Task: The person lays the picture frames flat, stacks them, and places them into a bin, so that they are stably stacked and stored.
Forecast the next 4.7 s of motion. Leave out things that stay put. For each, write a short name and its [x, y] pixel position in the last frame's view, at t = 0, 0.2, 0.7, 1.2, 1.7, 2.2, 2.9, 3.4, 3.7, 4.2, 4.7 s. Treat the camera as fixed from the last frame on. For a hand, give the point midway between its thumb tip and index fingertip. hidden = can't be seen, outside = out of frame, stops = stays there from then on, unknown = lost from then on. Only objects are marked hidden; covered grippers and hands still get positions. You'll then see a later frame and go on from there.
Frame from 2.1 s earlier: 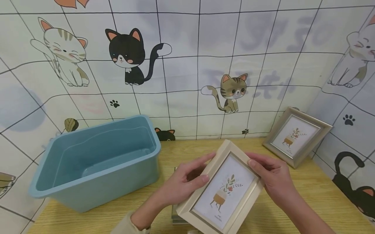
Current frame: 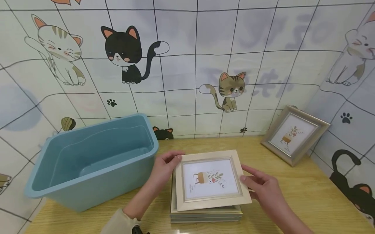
cream wooden picture frame: [210, 179] [208, 181] [205, 182] [205, 184] stops
right hand: [243, 171] [241, 176] [236, 179] [236, 182] [234, 181] [235, 181] [254, 164] [296, 119] [312, 111] [316, 115] [314, 117]

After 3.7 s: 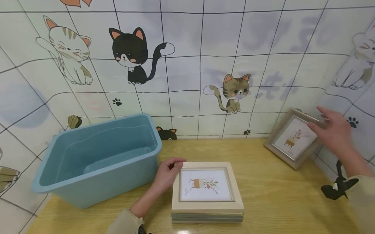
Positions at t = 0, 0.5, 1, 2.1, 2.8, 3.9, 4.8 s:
silver-gray picture frame: [296, 138] [296, 138] [295, 139] [283, 145] [270, 144] [223, 169] [215, 178]
left hand: [186, 162] [186, 162] [186, 162] [187, 162] [187, 161] [207, 150] [205, 154]
right hand: [317, 114] [321, 118] [319, 120] [313, 130] [305, 126] [252, 144] [243, 150]

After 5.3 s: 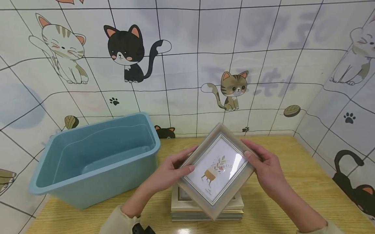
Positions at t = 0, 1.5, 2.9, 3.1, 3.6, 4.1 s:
silver-gray picture frame: [216, 170] [206, 173] [206, 179] stops
left hand: [199, 157] [189, 151] [189, 156] [189, 156] [191, 153] [142, 145]
right hand: [245, 146] [241, 172] [241, 182] [241, 182] [246, 166] [212, 148]

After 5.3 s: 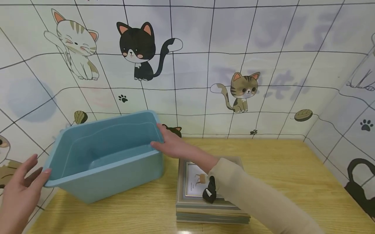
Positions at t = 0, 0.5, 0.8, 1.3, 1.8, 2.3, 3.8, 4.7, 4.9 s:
blue plastic bin: [107, 155] [108, 155] [114, 154] [131, 148] [136, 147] [140, 145] [162, 141] [181, 139] [186, 139]
left hand: [40, 161] [49, 157] [59, 153] [80, 148] [87, 146] [95, 141] [118, 134] [141, 131] [145, 131]
right hand: [158, 132] [160, 131] [165, 131] [178, 128] [182, 127] [187, 127] [206, 127] [226, 127] [229, 127]

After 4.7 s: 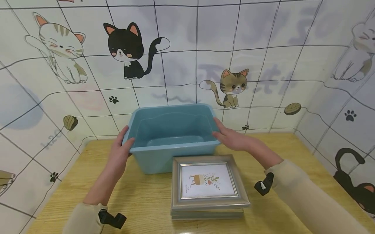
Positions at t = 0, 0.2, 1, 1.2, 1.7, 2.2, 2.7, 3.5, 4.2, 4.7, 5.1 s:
blue plastic bin: [173, 138] [177, 138] [193, 137] stops
left hand: [132, 131] [136, 131] [152, 130] [154, 130] [156, 129] [148, 134] [164, 173] [178, 176] [179, 176] [179, 178] [180, 180]
right hand: [216, 124] [219, 124] [234, 124] [236, 124] [237, 123] [253, 130] [246, 164] [237, 174] [236, 172] [237, 174] [240, 178]

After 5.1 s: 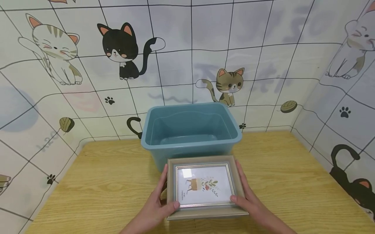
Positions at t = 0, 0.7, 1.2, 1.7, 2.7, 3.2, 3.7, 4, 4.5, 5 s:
silver-gray picture frame: [204, 186] [204, 183] [203, 187] [203, 185] [205, 162] [199, 142] [196, 131] [195, 121] [190, 108] [188, 104]
stack of picture frames: [205, 217] [205, 218] [203, 227] [204, 229] [207, 213] [201, 189] [199, 175] [197, 165] [192, 147] [189, 137]
left hand: [176, 180] [176, 178] [171, 178] [168, 176] [158, 156] [155, 137] [156, 126] [154, 114] [156, 103] [160, 98]
right hand: [236, 176] [235, 173] [237, 178] [240, 174] [251, 145] [242, 125] [238, 114] [238, 103] [227, 93] [219, 95]

